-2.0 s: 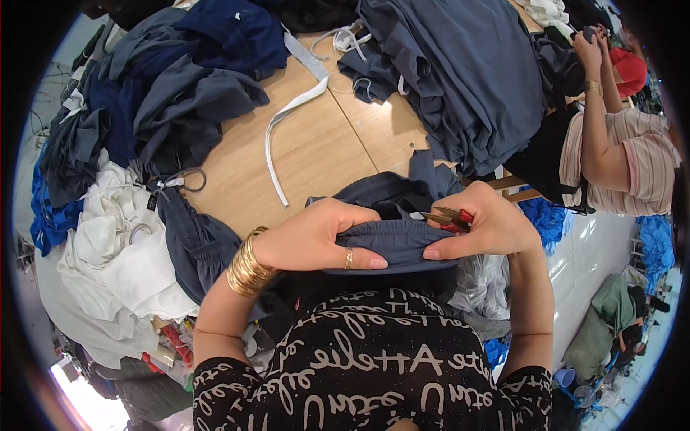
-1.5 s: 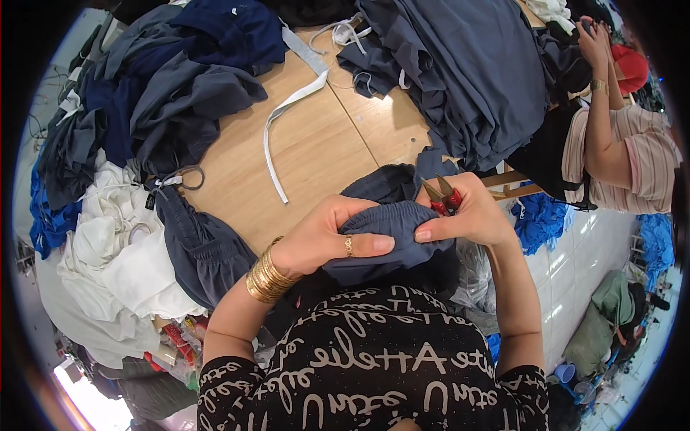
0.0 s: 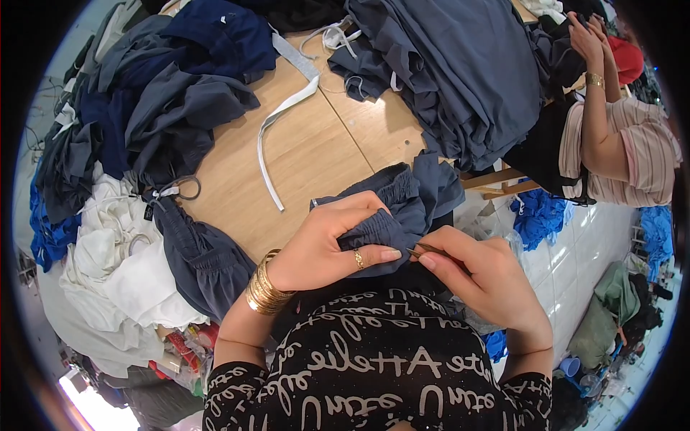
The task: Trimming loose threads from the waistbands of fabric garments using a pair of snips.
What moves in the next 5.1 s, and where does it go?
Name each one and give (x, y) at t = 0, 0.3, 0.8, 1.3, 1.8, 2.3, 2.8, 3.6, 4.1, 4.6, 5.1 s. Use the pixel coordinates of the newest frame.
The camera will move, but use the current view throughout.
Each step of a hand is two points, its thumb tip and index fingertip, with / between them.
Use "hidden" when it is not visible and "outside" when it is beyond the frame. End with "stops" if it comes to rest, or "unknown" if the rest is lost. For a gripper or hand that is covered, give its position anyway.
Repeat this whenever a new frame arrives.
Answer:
grey elastic-waist pants: (397, 213) (397, 212) (397, 212) (400, 214) (397, 197) (387, 210) (391, 217) (393, 210) (393, 210) (382, 217) (383, 217)
red-handled thread snips: (433, 255) (434, 254) (430, 250) (435, 267) (435, 238) (453, 205) (447, 212) (459, 211) (471, 211) (414, 290) (438, 244)
left hand: (392, 257)/(387, 232) (394, 260)/(388, 232) (391, 255)/(391, 231) (395, 256)/(393, 230) (395, 243)/(389, 219) (389, 218)/(383, 197) (402, 228)/(400, 206) (387, 238)/(389, 215) (387, 240)/(387, 215) (358, 210)/(364, 186) (375, 221)/(362, 205)
right hand: (427, 260)/(428, 251) (427, 259)/(429, 252) (420, 255)/(418, 254) (430, 236)/(430, 267) (406, 234)/(412, 224) (426, 203)/(433, 197) (424, 209)/(438, 210) (431, 207)/(434, 200) (430, 208)/(436, 188) (410, 260)/(399, 246) (422, 235)/(403, 259)

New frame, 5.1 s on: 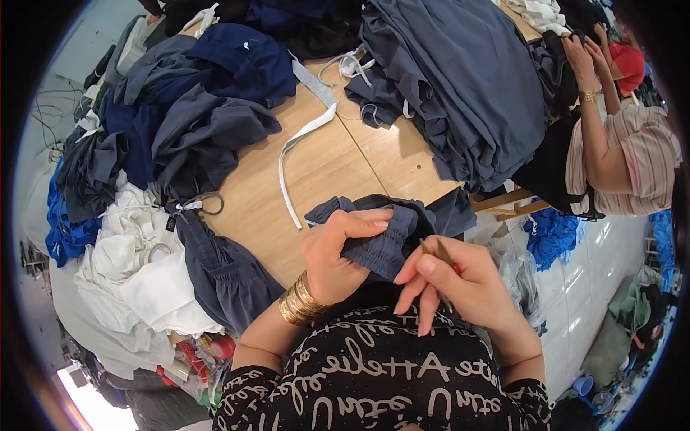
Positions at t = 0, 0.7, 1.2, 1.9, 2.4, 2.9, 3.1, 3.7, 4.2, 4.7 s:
red-handled thread snips: (442, 259) (420, 257) (436, 247) (423, 255) (422, 251) (427, 253) (458, 246) (491, 226) (482, 214) (455, 239)
left hand: (387, 239)/(375, 224) (395, 244)/(377, 234) (396, 245)/(379, 236) (396, 244)/(383, 235) (397, 242)/(383, 233) (394, 237)/(382, 229) (395, 239)/(383, 228) (393, 230)/(377, 221) (398, 228)/(376, 220) (402, 234)/(381, 223)
right hand: (427, 250)/(411, 272) (399, 254)/(396, 285) (413, 241)/(404, 277) (403, 251)/(401, 289) (407, 241)/(399, 279) (407, 249)/(407, 278) (414, 241)/(422, 232) (447, 224)/(444, 216) (447, 217)/(441, 220) (413, 226)/(418, 215)

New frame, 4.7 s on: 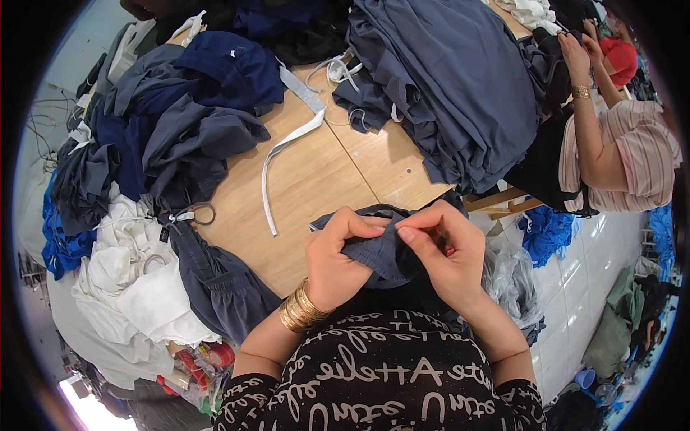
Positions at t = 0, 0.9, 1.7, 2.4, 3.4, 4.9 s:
red-handled thread snips: (445, 246) (418, 246) (411, 248) (425, 250) (421, 252) (427, 258)
right hand: (402, 234)/(407, 223) (403, 246)/(397, 265) (397, 248)/(395, 272) (408, 231)/(402, 260) (405, 255)/(414, 262) (393, 246)/(393, 239)

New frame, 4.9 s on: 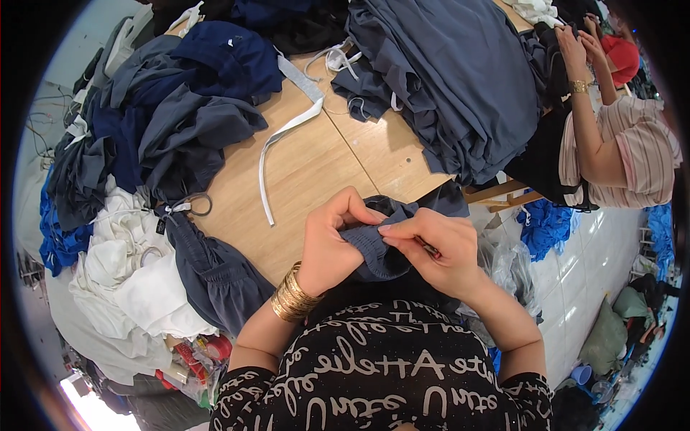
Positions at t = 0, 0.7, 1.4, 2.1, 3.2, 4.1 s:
grey elastic-waist pants: (379, 239) (380, 237) (371, 238) (365, 224) (386, 234) (391, 225)
red-handled thread snips: (428, 247) (429, 243) (425, 216) (392, 257) (442, 202) (423, 262)
left hand: (391, 233)/(369, 222) (385, 230)/(360, 222) (379, 223)/(363, 214) (350, 204)/(333, 196) (386, 231)/(384, 241) (399, 241)/(380, 248)
right hand: (393, 235)/(392, 227) (398, 230)/(400, 219) (397, 229)/(399, 234) (374, 255)/(379, 240) (416, 191)/(416, 169) (411, 267)/(416, 269)

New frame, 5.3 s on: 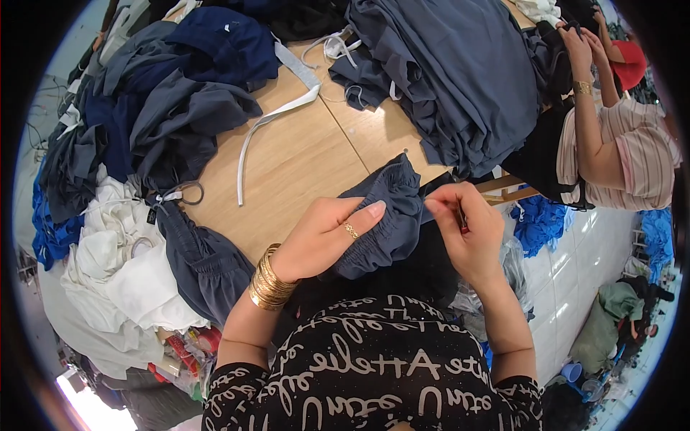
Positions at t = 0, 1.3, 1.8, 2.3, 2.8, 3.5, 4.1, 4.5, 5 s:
grey elastic-waist pants: (390, 221) (375, 225) (366, 224) (354, 223) (368, 219) (369, 220) (370, 226) (367, 223) (337, 210)
red-handled thread snips: (460, 220) (423, 243) (429, 194) (430, 233) (400, 240) (402, 237) (434, 232) (429, 219) (435, 204)
left hand: (381, 207)/(356, 233) (368, 243)/(377, 230) (353, 247)/(363, 221) (346, 212)/(334, 196) (373, 231)/(354, 213) (369, 229)/(358, 210) (370, 231)/(359, 213) (355, 215)/(342, 201) (299, 180)/(286, 171)
right hand: (433, 204)/(439, 197) (401, 250)/(403, 243) (403, 209)/(390, 178) (400, 236)/(391, 207) (373, 249)/(372, 267) (375, 242)/(372, 263) (389, 225)/(391, 206) (398, 223)/(400, 224) (403, 198)/(408, 203)

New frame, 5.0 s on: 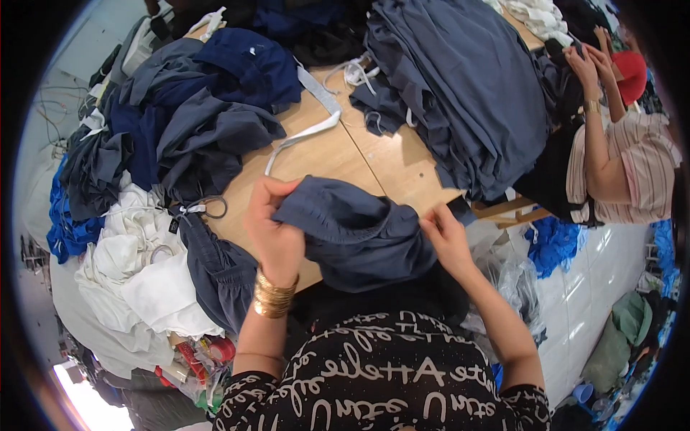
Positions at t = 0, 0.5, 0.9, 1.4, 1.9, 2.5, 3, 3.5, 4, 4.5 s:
grey elastic-waist pants: (356, 232) (373, 246) (393, 247) (399, 236) (398, 235) (401, 233) (399, 226) (397, 227) (392, 237) (395, 236)
red-handled thread snips: (446, 228) (452, 215) (456, 205) (430, 271) (424, 273) (423, 271) (423, 264) (435, 263) (441, 248) (471, 203)
left hand: (321, 204)/(310, 195) (347, 230)/(348, 208) (374, 241)/(383, 242) (395, 241)/(395, 242) (398, 242)/(386, 251) (400, 242)/(383, 251) (400, 235)/(392, 243) (399, 224)/(396, 235) (383, 215)/(382, 231) (395, 243)/(394, 233)
right hand: (417, 221)/(422, 226) (427, 228)/(431, 222) (441, 203)/(445, 191) (410, 277)/(418, 296) (404, 276)/(415, 299) (405, 274)/(420, 295) (404, 265)/(412, 288) (404, 245)/(410, 231) (413, 235)/(416, 221) (446, 201)/(452, 200)

